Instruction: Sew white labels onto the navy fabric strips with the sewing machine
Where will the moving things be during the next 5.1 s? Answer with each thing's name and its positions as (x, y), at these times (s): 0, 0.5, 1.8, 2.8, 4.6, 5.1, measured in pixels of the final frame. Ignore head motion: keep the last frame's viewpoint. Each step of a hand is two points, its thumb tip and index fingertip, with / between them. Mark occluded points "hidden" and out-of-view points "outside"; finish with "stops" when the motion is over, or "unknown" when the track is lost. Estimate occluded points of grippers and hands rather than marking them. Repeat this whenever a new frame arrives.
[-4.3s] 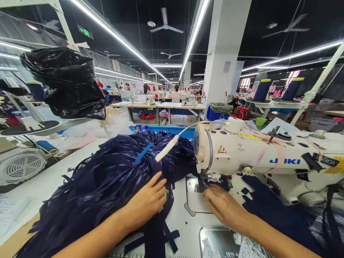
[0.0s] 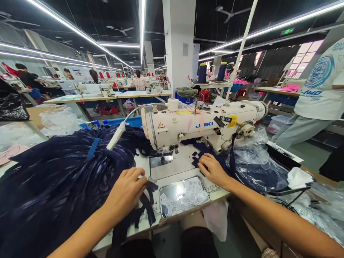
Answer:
navy fabric strip: (150, 188) (163, 168) (149, 171) (151, 170) hidden (162, 167)
white printed label: hidden (187, 185) (153, 169) (155, 163) hidden hidden
small navy fabric piece: hidden hidden hidden hidden (168, 155) (176, 159)
left hand: (145, 182)/(145, 188) (166, 165)/(168, 167) (157, 163)/(156, 170) (157, 165)/(157, 168) unknown
right hand: (199, 164)/(201, 170) (186, 187)/(185, 188) (154, 163)/(159, 165) (156, 163)/(159, 159) (169, 160)/(174, 159) (174, 167)/(177, 167)

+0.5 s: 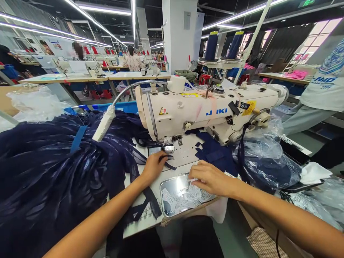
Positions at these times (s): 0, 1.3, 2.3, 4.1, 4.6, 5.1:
navy fabric strip: (164, 161) (148, 166) (150, 165) hidden (162, 160) (162, 162)
white printed label: (192, 181) (152, 163) (155, 156) hidden hidden hidden
small navy fabric piece: hidden hidden hidden (169, 146) (178, 150) (177, 153)
left hand: (167, 157)/(169, 158) (158, 157)/(156, 163) (158, 159)/(158, 162) unknown
right hand: (192, 182)/(191, 184) (154, 157)/(160, 159) (156, 156)/(160, 151) (171, 151)/(176, 150) (176, 159)/(179, 159) (177, 160)/(178, 160)

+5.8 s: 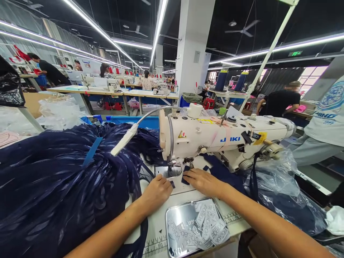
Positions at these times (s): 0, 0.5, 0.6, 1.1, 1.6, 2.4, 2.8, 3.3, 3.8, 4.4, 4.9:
small navy fabric piece: (187, 176) (192, 182) (194, 184) (193, 189) (220, 177) hidden hidden hidden hidden hidden hidden
small navy fabric piece: hidden hidden hidden hidden hidden hidden (205, 174) (193, 182) (179, 179) (178, 180) (175, 181)
left hand: (169, 186)/(167, 192) (168, 185)/(165, 192) (168, 185)/(166, 192) (168, 185)/(166, 192) (168, 183)/(166, 190) (165, 179)/(169, 186) (167, 182)/(166, 190) (168, 184)/(166, 191) (169, 188)/(166, 193) (168, 186)/(166, 192) (169, 185)/(168, 188)
right hand: (190, 181)/(184, 180) (192, 175)/(193, 182) (193, 177)/(194, 184) (192, 180)/(195, 188) (221, 179)/(218, 181) (209, 153)/(204, 151) (201, 171)/(197, 174) (191, 181)/(184, 184) (180, 180)/(177, 179) (178, 179)/(178, 182) (175, 178)/(176, 183)

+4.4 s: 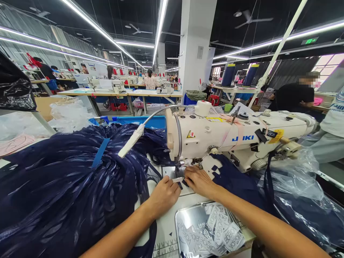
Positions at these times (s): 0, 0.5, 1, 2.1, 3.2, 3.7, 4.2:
navy fabric strip: (180, 185) (179, 184) (179, 184) (176, 187) (179, 177) (180, 174) (177, 173)
small navy fabric piece: (186, 181) (183, 182) (183, 182) (185, 174) (182, 174) stops
left hand: (176, 187)/(175, 193) (177, 185)/(177, 188) (177, 187)/(176, 190) (174, 195)/(172, 195) (177, 185)/(181, 186) (178, 182)/(181, 184) (174, 182)/(177, 183)
right hand: (186, 179)/(186, 183) (183, 179)/(184, 184) (183, 179)/(183, 184) (187, 187)/(180, 188) (189, 176)/(179, 174) (188, 175)/(180, 172) (187, 173)/(180, 170)

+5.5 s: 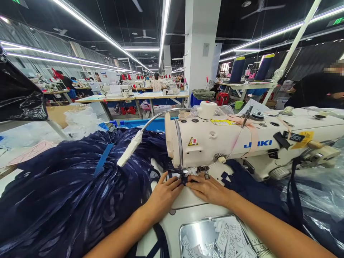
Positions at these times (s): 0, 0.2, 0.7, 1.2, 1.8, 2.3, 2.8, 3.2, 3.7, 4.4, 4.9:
navy fabric strip: (177, 179) (177, 179) (176, 177) (176, 174) (174, 173) (176, 173) (177, 174) (177, 173) (178, 173) hidden hidden
small navy fabric piece: (185, 179) (184, 179) (184, 178) (183, 176) (185, 180) (187, 180) (187, 181) (186, 180) (185, 179) (194, 178) (194, 178)
navy fabric strip: hidden hidden hidden hidden hidden hidden hidden hidden hidden (174, 231) (188, 194)
left hand: (178, 192)/(184, 188) (176, 194)/(183, 188) (175, 194)/(183, 187) (174, 188)/(182, 181) (171, 180)/(173, 172) (175, 178)/(176, 174) (174, 177)/(178, 171) (175, 175)/(180, 169) (176, 172)/(179, 168) (168, 220)/(168, 226) (192, 196)/(191, 198)
right hand: (192, 188)/(185, 188) (191, 189)/(184, 187) (191, 190)/(184, 185) (190, 191)/(184, 181) (192, 191)/(191, 181) (199, 187)/(196, 190) (197, 188)/(195, 192) (196, 187)/(193, 192) (196, 184)/(191, 186) (205, 187)/(205, 190) (233, 238)/(233, 239)

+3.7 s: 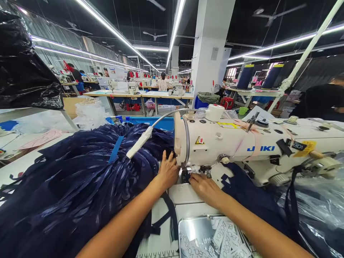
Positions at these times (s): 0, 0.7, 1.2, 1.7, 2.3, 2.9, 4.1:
small navy fabric piece: (186, 176) (195, 176) stops
navy fabric strip: hidden (174, 222) (188, 190) (181, 190) (176, 190) (179, 194) (189, 181)
white printed label: hidden hidden hidden hidden (202, 206) (186, 188) hidden
left hand: (178, 169)/(181, 166) (169, 211)/(168, 218) (192, 192)/(191, 194) (190, 190)/(183, 194) (187, 188)/(182, 192) (191, 193)/(186, 196) (186, 183)/(186, 188)
right hand: (196, 182)/(191, 184) (205, 185)/(205, 188) (229, 233)/(229, 234) (229, 246)/(219, 247) (208, 203)/(210, 204) (188, 185)/(190, 188) (218, 159)/(211, 155)

